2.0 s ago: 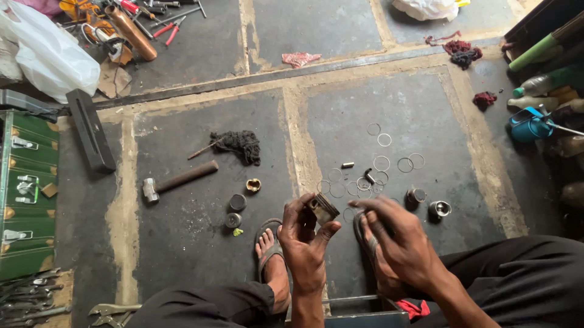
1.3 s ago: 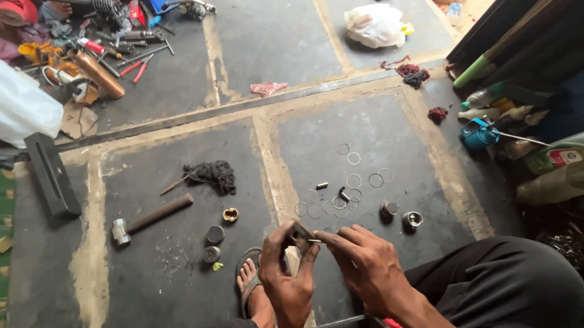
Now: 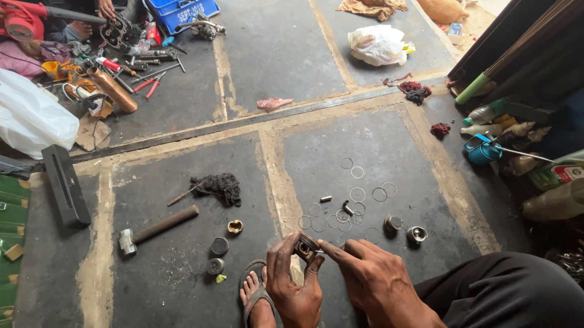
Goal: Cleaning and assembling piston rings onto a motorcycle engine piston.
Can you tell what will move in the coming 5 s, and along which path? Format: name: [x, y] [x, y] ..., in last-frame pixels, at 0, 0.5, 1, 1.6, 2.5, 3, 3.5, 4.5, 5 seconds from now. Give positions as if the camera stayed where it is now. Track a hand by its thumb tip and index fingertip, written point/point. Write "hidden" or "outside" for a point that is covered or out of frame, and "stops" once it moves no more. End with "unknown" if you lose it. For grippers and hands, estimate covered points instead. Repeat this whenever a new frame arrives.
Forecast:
dark used engine piston: [307, 249] [305, 250] [301, 250] [322, 256] [304, 248] [307, 253] [288, 254] [341, 213] [381, 191]
small green-handled screwdriver: [322, 254] [321, 254] [328, 256] [340, 251] [357, 243] [347, 245] hidden hidden hidden
left hand: [323, 257]/[296, 235] [321, 260]/[294, 236] [319, 259]/[294, 236] [336, 273]/[315, 239] [315, 254]/[301, 235] [317, 255]/[306, 243] [299, 251]/[287, 245] [284, 265]/[269, 266] [293, 261]/[279, 262]
right hand: [347, 267]/[319, 237] [343, 269]/[322, 239] [340, 264]/[337, 257] [332, 274]/[328, 244] [347, 254]/[340, 226] [342, 254]/[336, 230] [320, 247]/[306, 243] [341, 218]/[307, 221] [340, 213]/[303, 216]

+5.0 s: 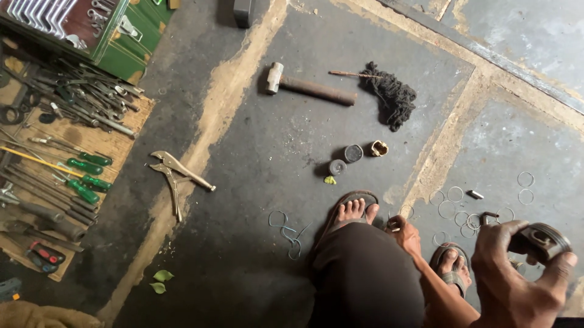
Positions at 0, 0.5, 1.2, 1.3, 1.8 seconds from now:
dark used engine piston: [540, 244] [556, 241] [533, 253] [520, 251] [516, 268]
small green-handled screwdriver: hidden hidden [482, 214] [547, 233] [574, 271]
left hand: [372, 208]/[359, 197] [398, 231]/[383, 216] [580, 274]/[525, 228] [559, 271]/[522, 238] [544, 294]/[524, 252]
right hand: [571, 264]/[521, 226] outside/[537, 225] [519, 225]/[501, 206] [556, 243]/[541, 227] [545, 277]/[540, 268]

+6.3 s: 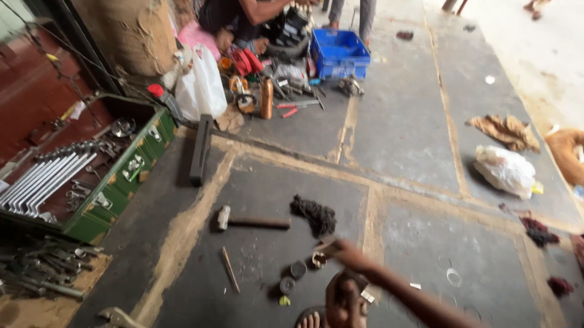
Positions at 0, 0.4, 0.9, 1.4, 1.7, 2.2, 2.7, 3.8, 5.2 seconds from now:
dark used engine piston: hidden [406, 293] [433, 315] [425, 316] [423, 319] [422, 323] [414, 322] outside outside
small green-handled screwdriver: hidden [480, 286] outside outside outside outside outside hidden hidden
right hand: [325, 253]/[320, 243] [480, 294]/[460, 290] outside/[464, 313] outside/[454, 320] outside/[443, 316] outside/[441, 323] outside/[439, 322] outside/[441, 326] outside

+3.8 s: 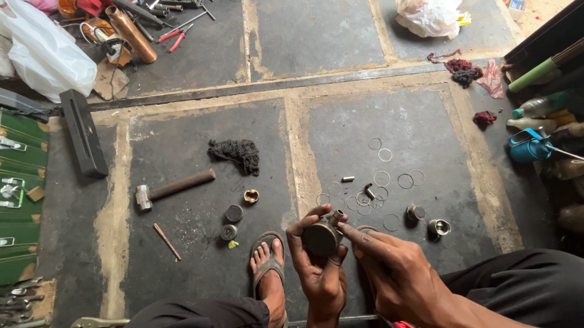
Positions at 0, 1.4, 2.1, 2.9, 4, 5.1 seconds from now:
dark used engine piston: [321, 238] [315, 240] [315, 243] [312, 253] [341, 261] [339, 248]
small green-handled screwdriver: hidden hidden [338, 248] [352, 247] [370, 239] [365, 223]
left hand: [346, 245]/[316, 218] [341, 243]/[308, 221] [332, 249]/[299, 221] [333, 261]/[293, 234] [351, 266]/[333, 236] [362, 274]/[331, 229]
right hand: [361, 257]/[342, 223] [360, 263]/[339, 230] [360, 267]/[341, 238] [362, 255]/[365, 257] [363, 281]/[352, 239] [359, 271]/[350, 228]

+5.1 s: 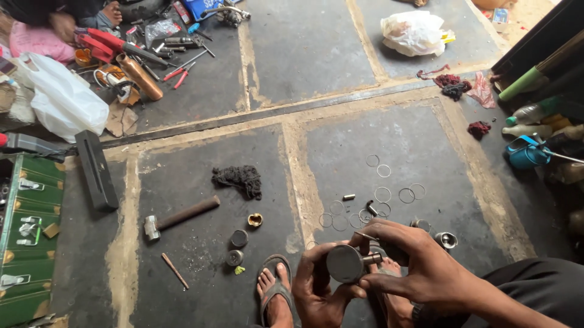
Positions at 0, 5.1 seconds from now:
right hand: [365, 286]/[355, 243] [380, 138]/[382, 133]

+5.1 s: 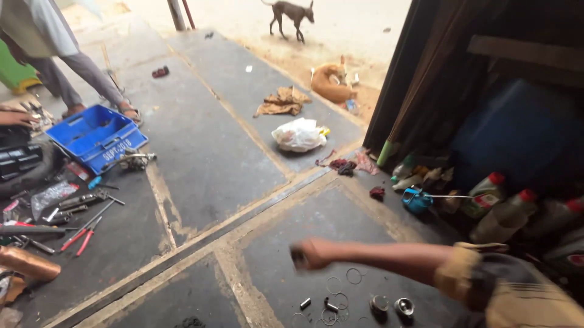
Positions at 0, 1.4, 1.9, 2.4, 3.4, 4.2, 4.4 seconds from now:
small green-handled screwdriver: hidden [291, 324] outside outside outside stops
right hand: [297, 270]/[297, 262] outside outside outside outside outside outside

